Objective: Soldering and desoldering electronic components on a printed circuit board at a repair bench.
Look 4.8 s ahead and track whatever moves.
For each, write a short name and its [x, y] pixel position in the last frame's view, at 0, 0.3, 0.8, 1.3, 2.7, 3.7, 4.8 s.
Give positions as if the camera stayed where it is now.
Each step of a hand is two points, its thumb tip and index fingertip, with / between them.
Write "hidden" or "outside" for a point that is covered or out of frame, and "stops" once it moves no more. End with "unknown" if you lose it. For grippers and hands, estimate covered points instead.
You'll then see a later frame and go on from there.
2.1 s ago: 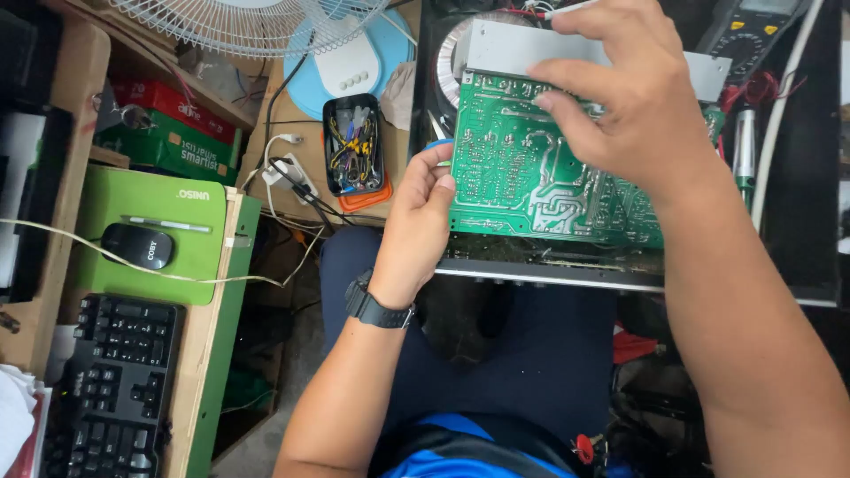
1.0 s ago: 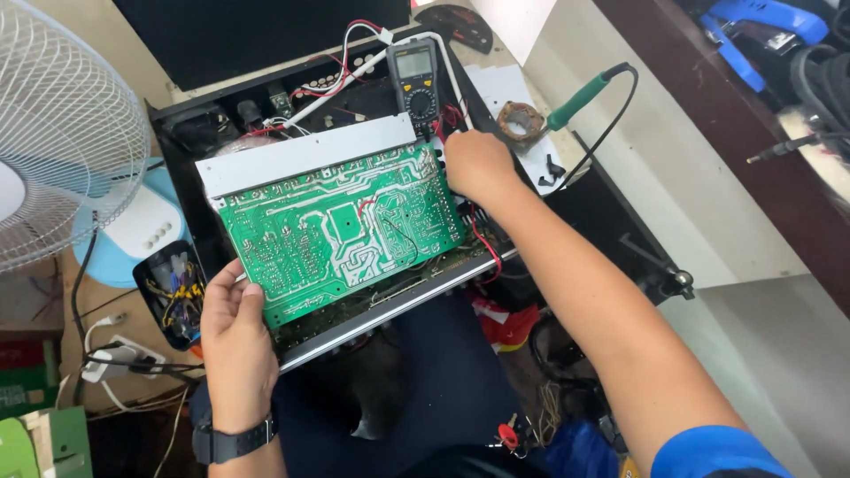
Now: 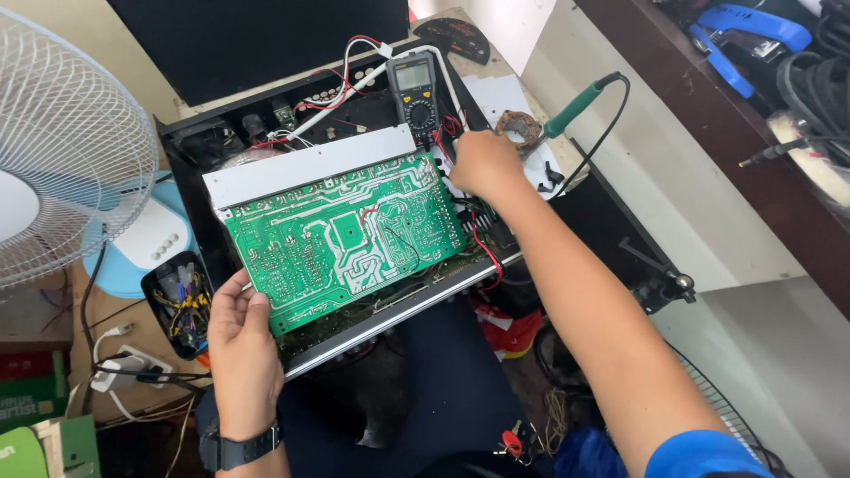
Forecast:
green circuit board with heatsink: [340, 228] [341, 228] [339, 217] [337, 216] [325, 224] [291, 236] [320, 223]
short thin wire: hidden hidden hidden [312, 280] [310, 298] [243, 294] hidden
left hand: [258, 295]/[247, 273] [261, 296]/[249, 273] [264, 288]/[254, 262] [267, 288]/[259, 261] [258, 314]/[239, 281] [217, 338]/[250, 308] [221, 291]/[233, 295]
right hand: [466, 171]/[471, 179] [454, 189]/[454, 196] [330, 297]/[318, 296] [336, 294]/[324, 299] [326, 298]/[317, 303] [250, 275]/[235, 282] [309, 308]/[294, 275]

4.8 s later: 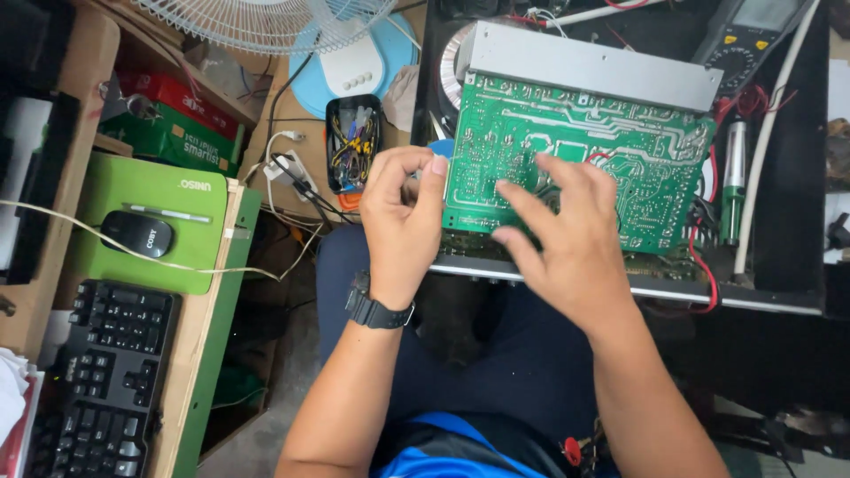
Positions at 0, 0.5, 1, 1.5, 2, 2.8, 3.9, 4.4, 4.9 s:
left hand: [432, 160]/[437, 169] [443, 165]/[446, 172] [438, 166]/[440, 179] [436, 167]/[438, 181] [436, 168]/[438, 185] [443, 169]/[443, 182] [436, 165]/[441, 171] [438, 181]/[439, 185] [435, 178]/[431, 182]
right hand: [496, 224]/[502, 183] [487, 234]/[493, 171] [487, 233]/[489, 179] [490, 230]/[492, 181] [490, 229]/[493, 182] [490, 231]/[495, 185] [490, 230]/[497, 183] [751, 195]/[722, 209] outside

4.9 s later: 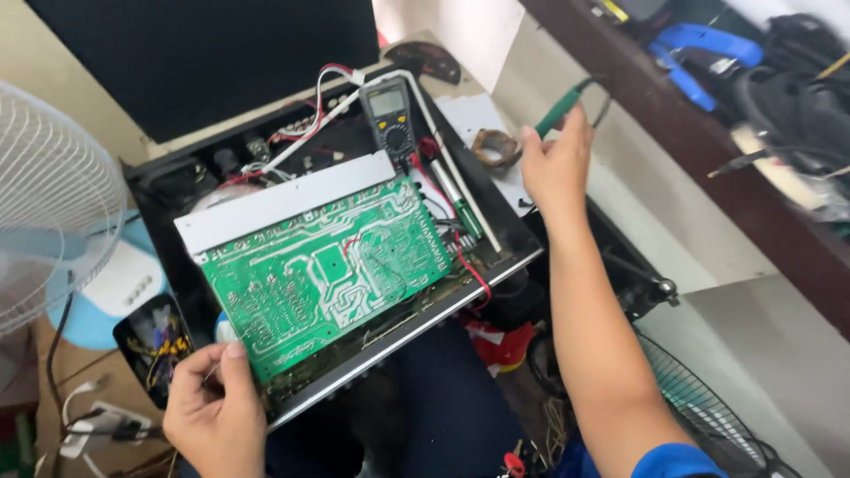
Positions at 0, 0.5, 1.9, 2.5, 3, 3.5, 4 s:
green-handled soldering iron: [549, 122] [544, 158] [534, 193] [562, 188] [460, 212] [374, 239] [359, 245]
right hand: [530, 132]/[569, 100] [534, 169]/[556, 161] [520, 193]/[512, 186] [587, 169]/[589, 196] [481, 195]/[478, 199] [392, 238]/[395, 229] [383, 246]/[383, 233]

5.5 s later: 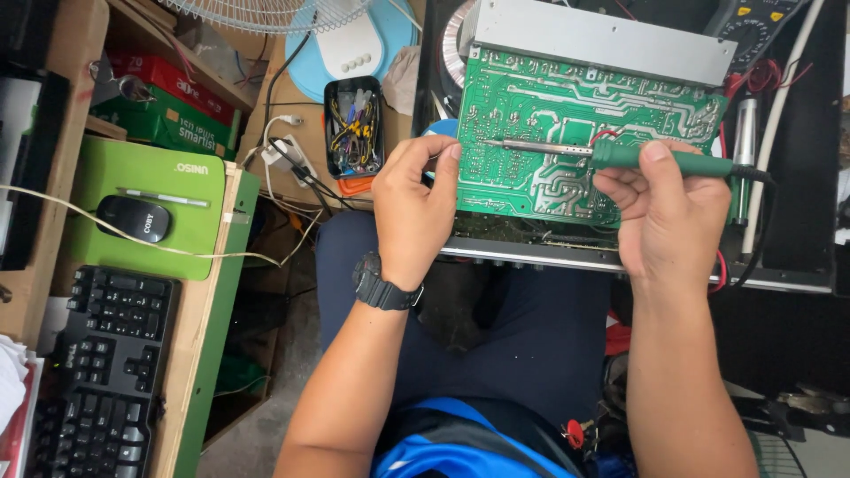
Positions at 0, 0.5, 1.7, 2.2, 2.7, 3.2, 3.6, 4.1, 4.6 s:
green-handled soldering iron: [614, 155] [611, 155] [632, 147] [626, 160] [615, 156] [610, 159] stops
right hand: [649, 144]/[649, 148] [645, 143]/[646, 148] [679, 142]/[669, 146] [634, 172]/[654, 157] [636, 142]/[643, 148] [633, 144]/[633, 149] [630, 143]/[632, 150] stops

